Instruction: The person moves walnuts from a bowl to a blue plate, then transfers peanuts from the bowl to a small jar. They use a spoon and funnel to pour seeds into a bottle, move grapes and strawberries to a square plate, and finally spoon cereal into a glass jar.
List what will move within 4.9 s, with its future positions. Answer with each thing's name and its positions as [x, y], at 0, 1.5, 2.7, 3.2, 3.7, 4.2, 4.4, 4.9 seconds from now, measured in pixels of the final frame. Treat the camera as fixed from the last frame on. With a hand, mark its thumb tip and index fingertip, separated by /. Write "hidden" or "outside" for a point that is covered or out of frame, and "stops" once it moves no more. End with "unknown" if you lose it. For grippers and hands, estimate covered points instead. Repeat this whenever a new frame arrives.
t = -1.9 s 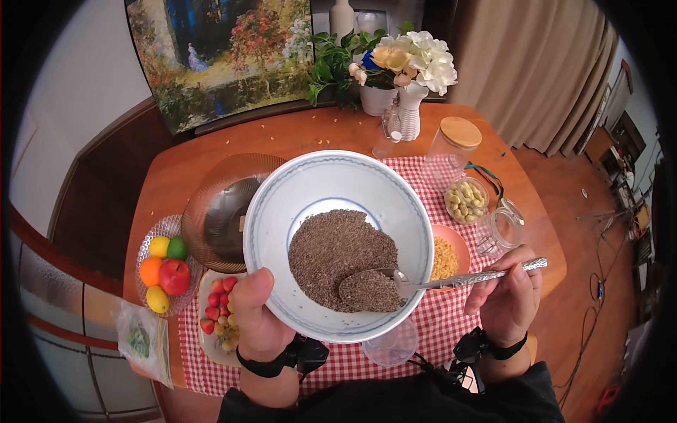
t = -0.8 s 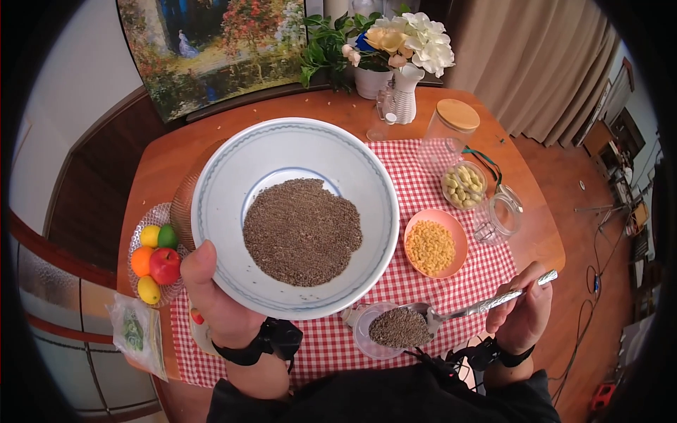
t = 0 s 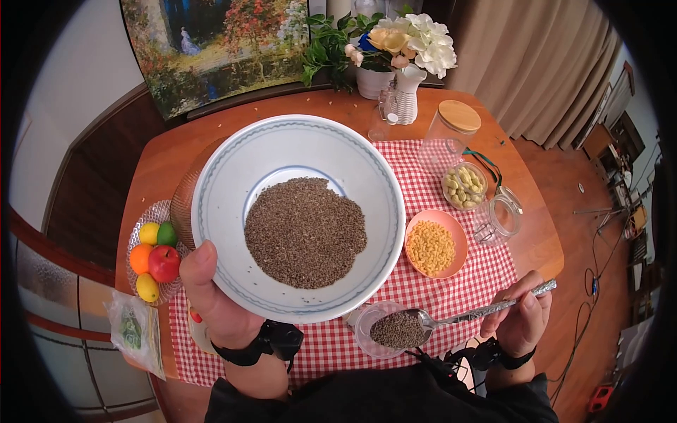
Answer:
white bowl with blue rim: [298, 219] hidden [291, 222] [293, 225] [299, 231] [308, 232] [309, 232] [312, 238]
metal spoon: [457, 318] [465, 318] [472, 323] [477, 333] [505, 270] [454, 261] [441, 266] [415, 262]
right hand: [530, 295]/[513, 294] [540, 300]/[523, 298] [553, 320]/[530, 310] [559, 335]/[536, 329] [598, 262]/[585, 255] [544, 264]/[524, 252] [522, 251]/[499, 247] [487, 231]/[465, 237]

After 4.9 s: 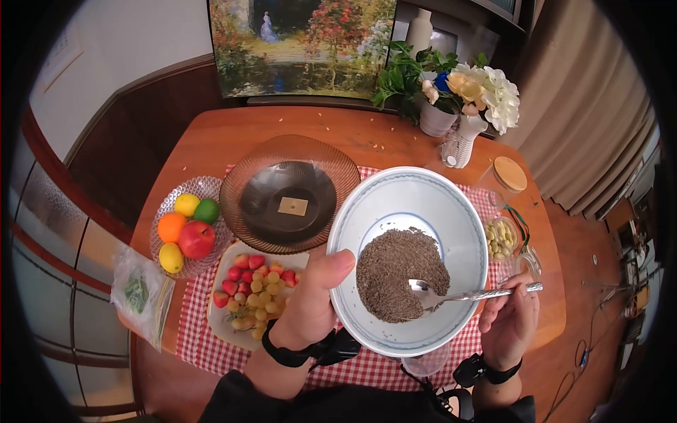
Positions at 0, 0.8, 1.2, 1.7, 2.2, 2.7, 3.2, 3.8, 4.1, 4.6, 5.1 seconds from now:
white bowl with blue rim: [407, 261] [399, 257] [397, 256] [399, 255] [392, 253] [386, 252] [384, 252] [382, 252] [370, 256] [289, 251] [225, 265]
metal spoon: [465, 297] [468, 285] [484, 305] [487, 346] [483, 350] [482, 349] [491, 354] [527, 324] [466, 276] [323, 269] [233, 277]
left hand: [338, 252]/[381, 227] [325, 238]/[378, 220] [316, 237]/[369, 211] [302, 237]/[365, 212] [285, 239]/[345, 208] [278, 238]/[335, 205] [277, 237]/[333, 204] [278, 236]/[347, 205] [282, 234]/[351, 206] [220, 225]/[264, 209] [186, 256]/[219, 221]
right hand: [527, 282]/[510, 284] [537, 280]/[523, 278] [553, 297]/[539, 292] [558, 326]/[540, 330] [546, 334]/[533, 337] [545, 338]/[532, 338] [552, 357]/[542, 351] [589, 327]/[581, 321] [548, 267]/[529, 259] [436, 298]/[434, 265] [365, 305]/[341, 288]

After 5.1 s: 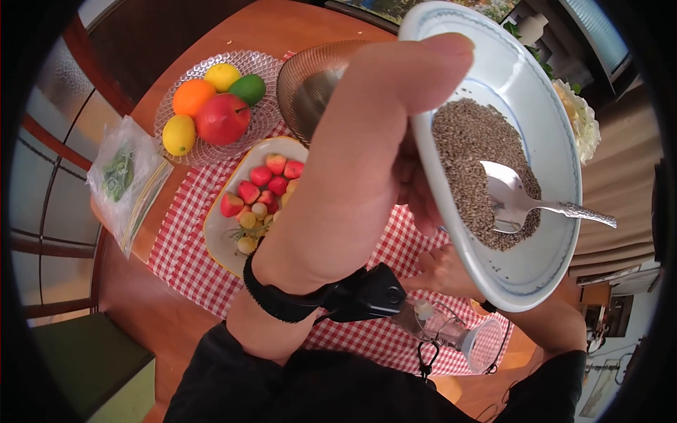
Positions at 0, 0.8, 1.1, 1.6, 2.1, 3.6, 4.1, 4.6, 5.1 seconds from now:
white bowl with blue rim: [495, 159] [456, 151] [458, 160] [510, 190] [561, 234] [558, 245] [556, 235] stops
metal spoon: [542, 204] [491, 178] [487, 183] [553, 213] [590, 269] [551, 297] [585, 294] [548, 314] [531, 290]
left hand: [370, 69]/[486, 58] [425, 132]/[493, 49] [440, 134]/[495, 43] [424, 137]/[477, 21] [494, 127]/[559, 136] [527, 182]/[535, 169] [532, 186]/[526, 170] [532, 195]/[532, 174] [550, 207]/[520, 184]
right hand: [417, 270]/[400, 240] [426, 287]/[400, 277] [426, 289]/[399, 282] [519, 293]/[519, 279] [501, 362]/[512, 352] [602, 317]/[594, 300] [615, 357]/[609, 344] [594, 348]/[584, 338] [585, 310]/[575, 302]

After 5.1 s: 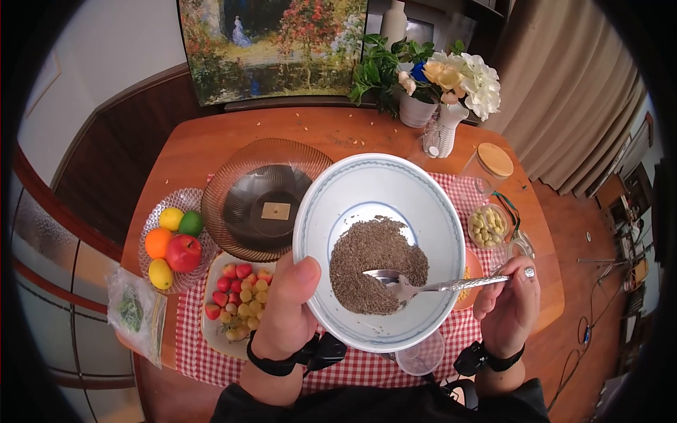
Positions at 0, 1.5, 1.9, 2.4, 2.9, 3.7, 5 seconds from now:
metal spoon: [444, 286] [480, 343] [476, 340] [477, 343] [487, 354] [500, 271] [454, 295]
left hand: [299, 262]/[343, 226] [264, 258]/[319, 214] [259, 259]/[314, 214] unknown
right hand: [527, 270]/[509, 269] [557, 316]/[542, 321] [549, 318]/[534, 321] [552, 328]/[538, 329] [565, 353]/[551, 349] [576, 315]/[565, 298] [544, 283]/[527, 281]

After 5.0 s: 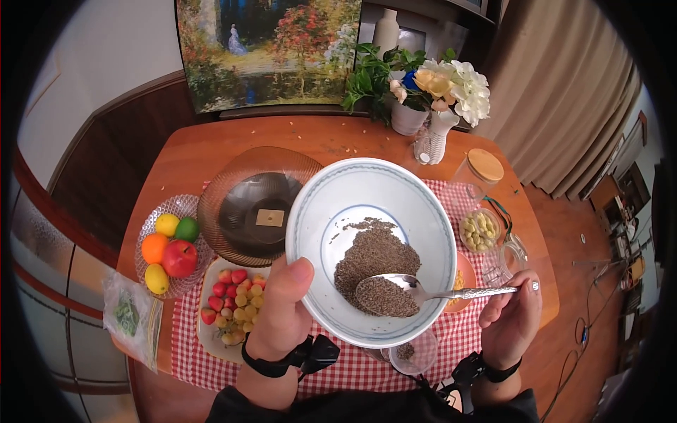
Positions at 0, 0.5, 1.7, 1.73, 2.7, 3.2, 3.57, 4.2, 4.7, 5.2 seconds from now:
white bowl with blue rim: [371, 253] [365, 248] [360, 246] [360, 246] [361, 246] [369, 256] [379, 262] [384, 258] [377, 256] [359, 246]
metal spoon: [444, 295] [469, 315] [470, 342] [470, 343] [483, 345] [499, 308] [475, 270] [441, 302] [457, 295] [477, 330]
left hand: [295, 262]/[337, 229] [276, 257]/[320, 218] [258, 253]/[306, 220] [258, 253]/[306, 220] [259, 256]/[308, 215] [278, 268]/[325, 222] [291, 276]/[337, 230] [313, 273]/[348, 234] [294, 268]/[336, 227] [258, 252]/[309, 216]
right hand: [534, 281]/[516, 279] [555, 294]/[537, 296] [547, 319]/[531, 326] [548, 321]/[531, 327] [567, 345]/[550, 344] [583, 329]/[568, 319] [541, 324]/[536, 301] [528, 299]/[508, 298] [545, 283]/[526, 283] [560, 305]/[541, 311]

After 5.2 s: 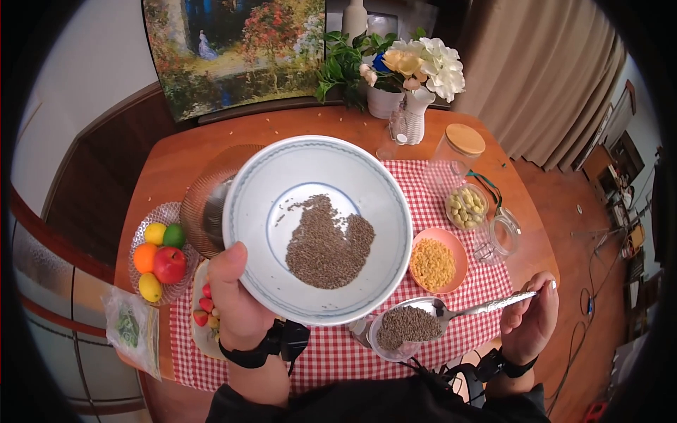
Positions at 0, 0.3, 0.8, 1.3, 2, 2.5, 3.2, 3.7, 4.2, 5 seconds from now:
white bowl with blue rim: [318, 231] [300, 225] [311, 229] [315, 229] [314, 234] [333, 247] [370, 259] [369, 259] [376, 262] [383, 264]
metal spoon: [465, 311] [458, 323] [457, 324] [463, 329] [485, 334] [459, 262] [475, 270] [475, 297] [458, 330] [472, 312]
left hand: [217, 245]/[267, 206] [201, 245]/[244, 204] [209, 246]/[256, 208] [213, 247]/[260, 207] [208, 252]/[256, 213] [231, 269]/[285, 220] [286, 291]/[320, 232] [281, 289]/[318, 233] [292, 306]/[316, 241] [316, 326]/[330, 240]
right hand: [555, 279]/[533, 287] [544, 291]/[522, 303] [541, 300]/[520, 307] [547, 320]/[526, 321] [578, 340]/[557, 335] [535, 325]/[523, 300] [555, 330]/[539, 313] [546, 347]/[534, 330] [532, 355]/[518, 351] [542, 356]/[532, 342]

